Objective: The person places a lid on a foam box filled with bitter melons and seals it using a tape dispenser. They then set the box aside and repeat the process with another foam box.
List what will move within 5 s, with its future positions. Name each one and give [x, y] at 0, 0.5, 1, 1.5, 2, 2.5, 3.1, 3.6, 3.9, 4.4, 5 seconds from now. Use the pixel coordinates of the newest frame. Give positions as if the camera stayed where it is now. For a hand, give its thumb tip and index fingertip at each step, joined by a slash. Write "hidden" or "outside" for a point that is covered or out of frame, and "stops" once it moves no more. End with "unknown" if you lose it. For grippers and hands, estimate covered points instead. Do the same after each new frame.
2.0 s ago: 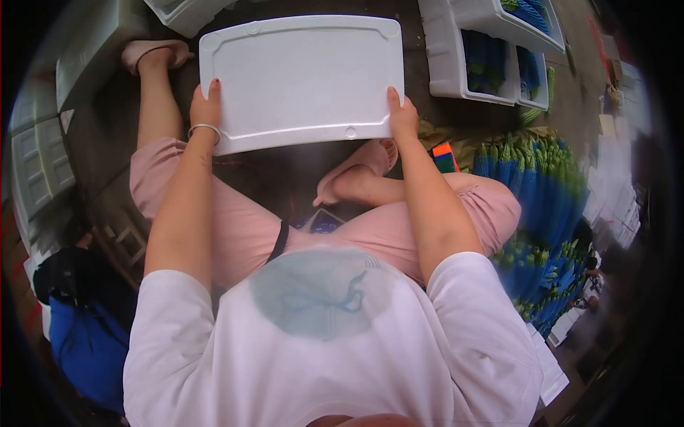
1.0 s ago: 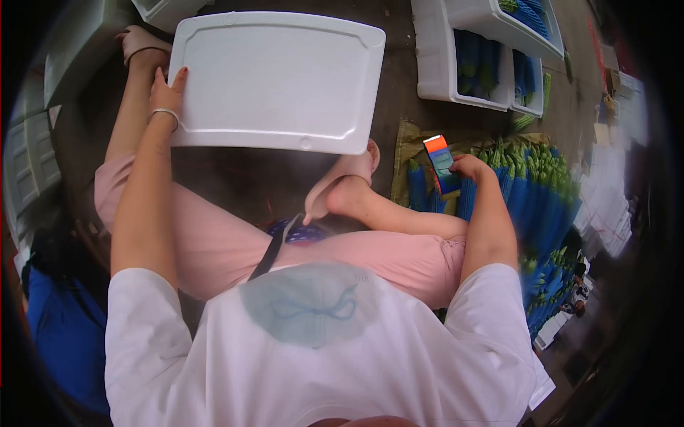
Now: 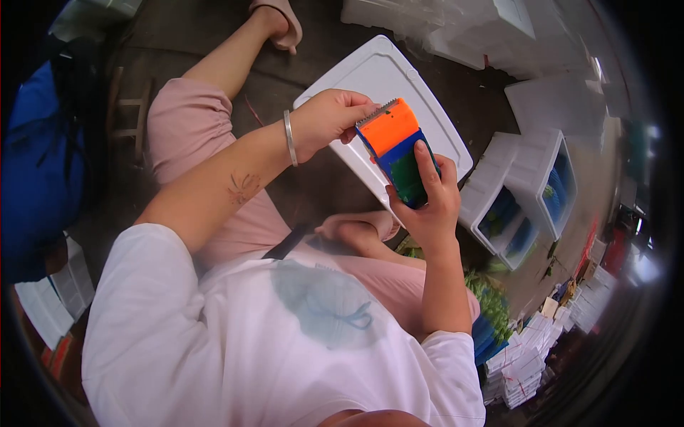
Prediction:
white foam box with lid: [385, 112] [385, 112] [363, 108] [413, 137] [423, 148] [421, 140] [447, 110] [383, 76] [307, 7] [258, 4] outside
orange and blue tape dispenser: [398, 152] [370, 76] [376, 81] [428, 116] [457, 207] [448, 207] [504, 147] [498, 108] [402, 91] [337, 50] [446, 141]
left hand: [377, 102]/[376, 122] [305, 33]/[299, 42] [342, 72]/[336, 72] [365, 71]/[350, 48] [359, 50]/[338, 47] [360, 52]/[338, 51] outside [338, 17]/outside outside outside outside
right hand: [396, 190]/[416, 140] [392, 124]/[385, 83] [393, 122]/[387, 85] [422, 147]/[421, 114] [450, 226]/[456, 204] [441, 226]/[446, 203] [467, 169]/[480, 127] [419, 34]/[430, 11] [377, 117]/[391, 83] [330, 71]/[330, 48] [444, 136]/[431, 117]

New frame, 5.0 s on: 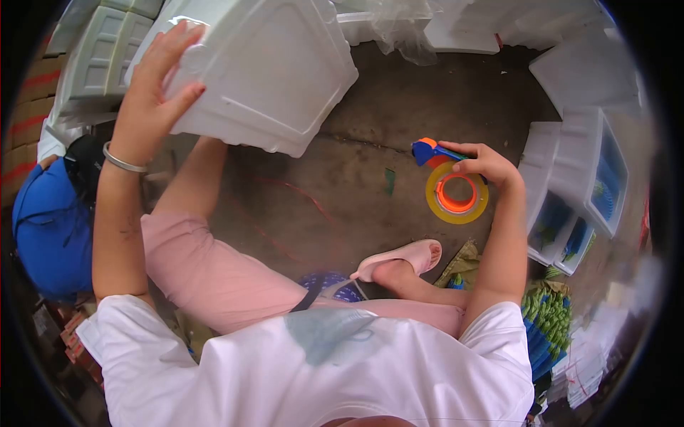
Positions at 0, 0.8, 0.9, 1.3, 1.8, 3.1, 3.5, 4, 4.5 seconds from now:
white foam box with lid: [256, 69] [377, 198] [374, 203] [354, 171] [356, 143] [358, 167] [358, 180] [351, 180] [369, 137]
orange and blue tape dispenser: [451, 184] [477, 220] [469, 216] [453, 167] [410, 68] [424, 106] [494, 221] [436, 272] [481, 136]
left hand: [193, 86]/[201, 36] [348, 241]/[360, 225] [318, 151]/[308, 122] [309, 87]/[299, 78] [380, 25]/[386, 50] [328, 83]/[317, 78] [333, 81]/[320, 73] [331, 78]/[319, 74] [320, 121]/[319, 91]
right hand: [456, 167]/[441, 142] [499, 227]/[493, 212] [492, 224]/[485, 212] [482, 162]/[471, 143] [429, 106]/[417, 51] [431, 86]/[412, 79] [506, 211]/[489, 190] [452, 276]/[451, 246] [494, 126]/[485, 128]

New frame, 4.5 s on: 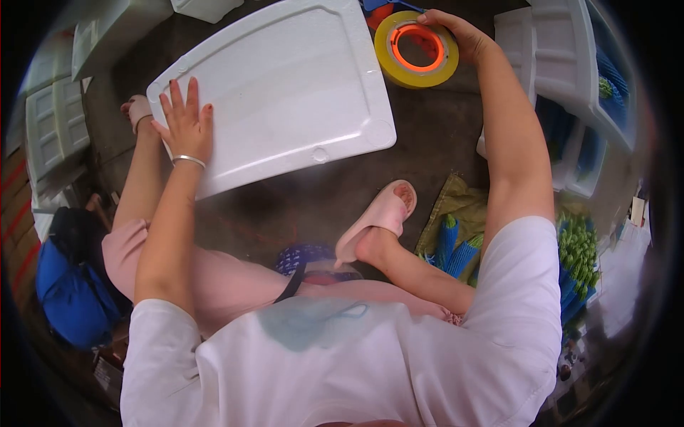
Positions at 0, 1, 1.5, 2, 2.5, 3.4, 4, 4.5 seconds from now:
white foam box with lid: [276, 94] [262, 101] [255, 105] [284, 80] [282, 118] [261, 118] [272, 80] [257, 184]
orange and blue tape dispenser: [411, 43] [397, 83] [269, 245] [291, 241] [422, 138] [299, 235] [324, 241] [358, 161]
right hand: [423, 23]/[416, 32] [425, 75]/[411, 68] [278, 243]/[289, 210] [308, 243]/[312, 207] [441, 130]/[432, 106] [314, 235]/[314, 210] [324, 235]/[326, 178] [377, 170]/[418, 99]

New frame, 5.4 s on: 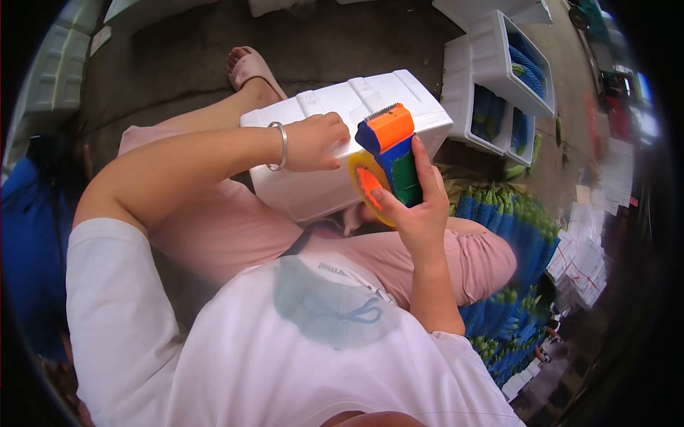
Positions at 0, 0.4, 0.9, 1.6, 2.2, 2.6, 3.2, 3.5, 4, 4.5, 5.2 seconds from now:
white foam box with lid: [342, 144] [342, 120] [342, 120] [342, 120] [331, 106] [330, 95] [309, 32] [309, 33] [323, 54] [327, 108] [302, 87]
orange and blue tape dispenser: [387, 162] [383, 121] [398, 127] [383, 139] [375, 173] [371, 167] [347, 91] [321, 75] [405, 130] [427, 63] [400, 160]
left hand: [336, 165]/[344, 144] [368, 58]/[358, 88] [340, 19]/[324, 28] [325, 31]/[311, 19] [333, 170]/[326, 114] [326, 156]/[321, 103] [285, 28]/outside [280, 25]/outside [299, 62]/[314, 19] [240, 64]/[228, 72] [217, 45]/[221, 35]
right hand: [378, 194]/[417, 139] [377, 164]/[409, 100] [392, 176]/[413, 106] [378, 165]/[393, 124] [367, 191]/[380, 157] [363, 192]/[377, 157] [337, 118]/[353, 84] [318, 94]/[329, 73] [424, 114]/[404, 111] [450, 67]/[434, 58] [424, 185]/[425, 131]

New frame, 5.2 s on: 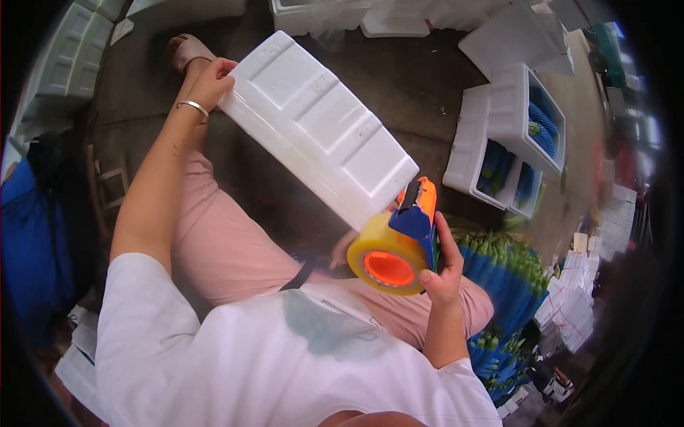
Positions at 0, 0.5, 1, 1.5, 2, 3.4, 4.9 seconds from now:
white foam box with lid: [315, 128] [310, 139] [310, 139] [309, 135] [304, 126] hidden [288, 66]
orange and blue tape dispenser: [398, 241] [314, 95] [313, 65] [316, 61] [315, 61] hidden [408, 133]
left hand: [234, 76]/[240, 63] [288, 40]/[291, 67] [233, 16]/[229, 20] [281, 69]/[275, 77] [282, 39]/[275, 36] unknown
right hand: [416, 270]/[427, 212] [333, 142]/[322, 75] [326, 98]/[315, 47] [325, 91]/[315, 44] [326, 84]/[326, 46] unknown

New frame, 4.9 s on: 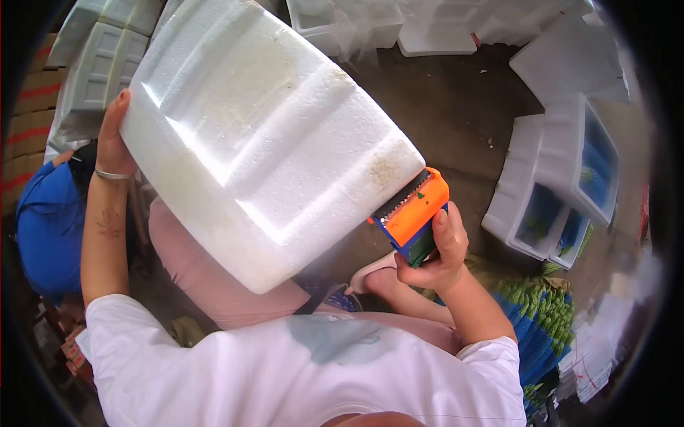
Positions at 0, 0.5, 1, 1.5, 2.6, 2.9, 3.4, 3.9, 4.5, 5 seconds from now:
white foam box with lid: [267, 139] [275, 293] [286, 117] [273, 110] [333, 125] [351, 215] [387, 296] [449, 209] [340, 222] [86, 4]
orange and blue tape dispenser: [413, 216] [328, 151] [394, 217] [399, 228] [463, 206] [515, 236] [491, 247] [515, 233] [507, 208] outside
left hand: [128, 94]/[150, 93] [199, 67]/[225, 54] [201, 5]/[198, 4] [183, 11]/[177, 12] [229, 26]/[221, 19] [263, 258]/[186, 177] [373, 195]/[348, 157] [380, 210]/[365, 182] [271, 185]/[273, 166] [100, 21]/[102, 32]
right hand: [406, 247]/[436, 202] [303, 139]/[320, 54] [389, 248]/[403, 206] [396, 249]/[400, 219] [465, 196]/[469, 174] [555, 262]/[535, 229] [522, 265]/[511, 239] [534, 244]/[528, 231] [545, 220]/[524, 195] outside

